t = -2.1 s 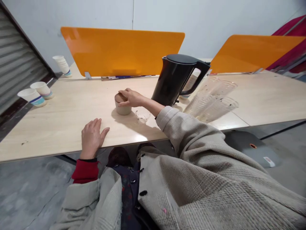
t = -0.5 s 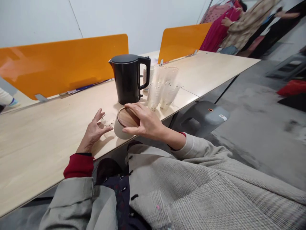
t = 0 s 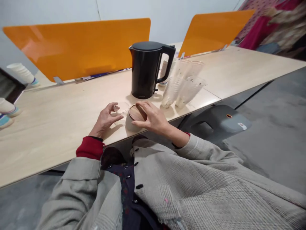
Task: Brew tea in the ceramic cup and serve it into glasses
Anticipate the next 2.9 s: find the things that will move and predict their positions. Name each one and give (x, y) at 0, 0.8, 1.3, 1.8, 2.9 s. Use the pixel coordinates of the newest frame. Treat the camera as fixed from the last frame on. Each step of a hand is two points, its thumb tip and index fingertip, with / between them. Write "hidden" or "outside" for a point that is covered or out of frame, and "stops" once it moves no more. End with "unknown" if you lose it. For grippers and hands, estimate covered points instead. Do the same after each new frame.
beige ceramic tea canister: (135, 119) (128, 120) (120, 122) stops
round wooden lid: (137, 112) (127, 114) (119, 117) stops
stack of clear plastic cups: (190, 92) (190, 92) (190, 92) (190, 92) (208, 92)
left hand: (123, 117)/(118, 103) (117, 115)/(110, 101) (113, 116)/(104, 100) unknown
right hand: (132, 122)/(133, 104) (122, 124)/(123, 106) (113, 129)/(115, 108) (186, 100)/(197, 91) (195, 97)/(208, 98)

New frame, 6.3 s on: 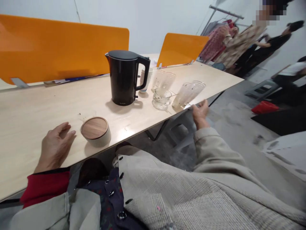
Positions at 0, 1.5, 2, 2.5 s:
left hand: (74, 131)/(69, 124) (78, 133)/(75, 125) (77, 133)/(73, 124) (82, 133)/(82, 123)
right hand: (192, 105)/(199, 100) (119, 71)/(119, 76) (126, 87)/(128, 84) (96, 144)/(97, 124)

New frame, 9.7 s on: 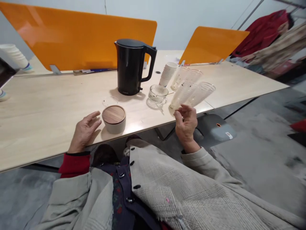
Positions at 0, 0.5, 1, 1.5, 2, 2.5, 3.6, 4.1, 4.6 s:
round wooden lid: (114, 114) (114, 115) (113, 116) (113, 112) (134, 107) stops
long golden spoon: hidden hidden hidden hidden hidden (165, 95) (138, 106) (121, 120) (128, 114)
left hand: (103, 120)/(99, 113) (109, 128)/(105, 115) (120, 129)/(111, 116) (123, 130)/(110, 112) (122, 131)/(110, 111) stops
right hand: (175, 111)/(180, 106) (133, 114)/(133, 104) (102, 127)/(115, 106) (104, 116)/(115, 110) (131, 108)/(137, 104) (165, 96)/(171, 94) (150, 106)/(146, 107) (124, 119)/(123, 123) (130, 108)/(130, 112)

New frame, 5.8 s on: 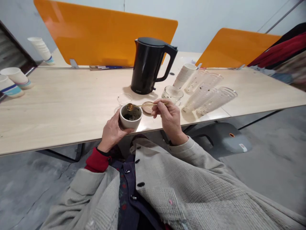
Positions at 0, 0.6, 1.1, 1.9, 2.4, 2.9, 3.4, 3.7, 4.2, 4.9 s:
beige ceramic tea canister: (131, 118) (131, 117) (130, 117) (131, 117) (131, 117) (131, 117) (127, 120) (126, 120) (126, 121) (135, 81)
round wooden lid: (148, 107) (148, 107) (148, 107) (148, 107) (150, 107) (150, 102) (129, 113) (127, 114) (127, 115) (140, 68)
long golden spoon: (147, 105) (139, 95) (172, 85) (180, 97) (181, 96) (181, 96) hidden hidden hidden hidden
left hand: (131, 129)/(122, 107) (132, 129)/(122, 107) (131, 128)/(122, 107) (131, 128)/(122, 107) (131, 128)/(122, 107) (132, 128)/(122, 107) (133, 128)/(122, 107) (133, 128)/(122, 106) (132, 127)/(122, 106) (132, 131)/(127, 112)
right hand: (158, 102)/(154, 104) (144, 93)/(142, 95) (186, 83)/(180, 87) (183, 96)/(186, 95) (153, 106)/(153, 102) (143, 104)/(146, 95) (122, 118)/(122, 105) (120, 120)/(119, 104) (120, 126)/(119, 104) (132, 77)/(137, 58)

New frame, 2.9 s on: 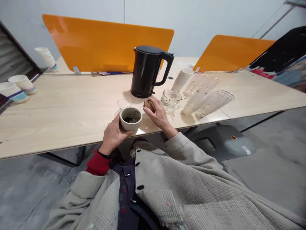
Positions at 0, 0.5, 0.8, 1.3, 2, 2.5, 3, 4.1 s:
beige ceramic tea canister: (131, 120) (127, 123) (126, 123) (126, 124) (134, 86) (116, 92) stops
round wooden lid: (149, 105) (128, 116) (127, 117) (127, 118) (139, 74) (116, 84) (115, 85) (117, 84)
left hand: (132, 131)/(122, 111) (133, 131)/(122, 110) (133, 131)/(122, 109) (132, 130)/(122, 110) (132, 134)/(127, 115) (133, 135)/(127, 116) (133, 134)/(129, 119) (129, 130)/(127, 118)
right hand: (143, 108)/(145, 99) (122, 121)/(122, 108) (120, 123)/(119, 108) (120, 129)/(119, 107) (131, 82)/(136, 65) (113, 92)/(113, 81) (112, 93)/(110, 81) unknown

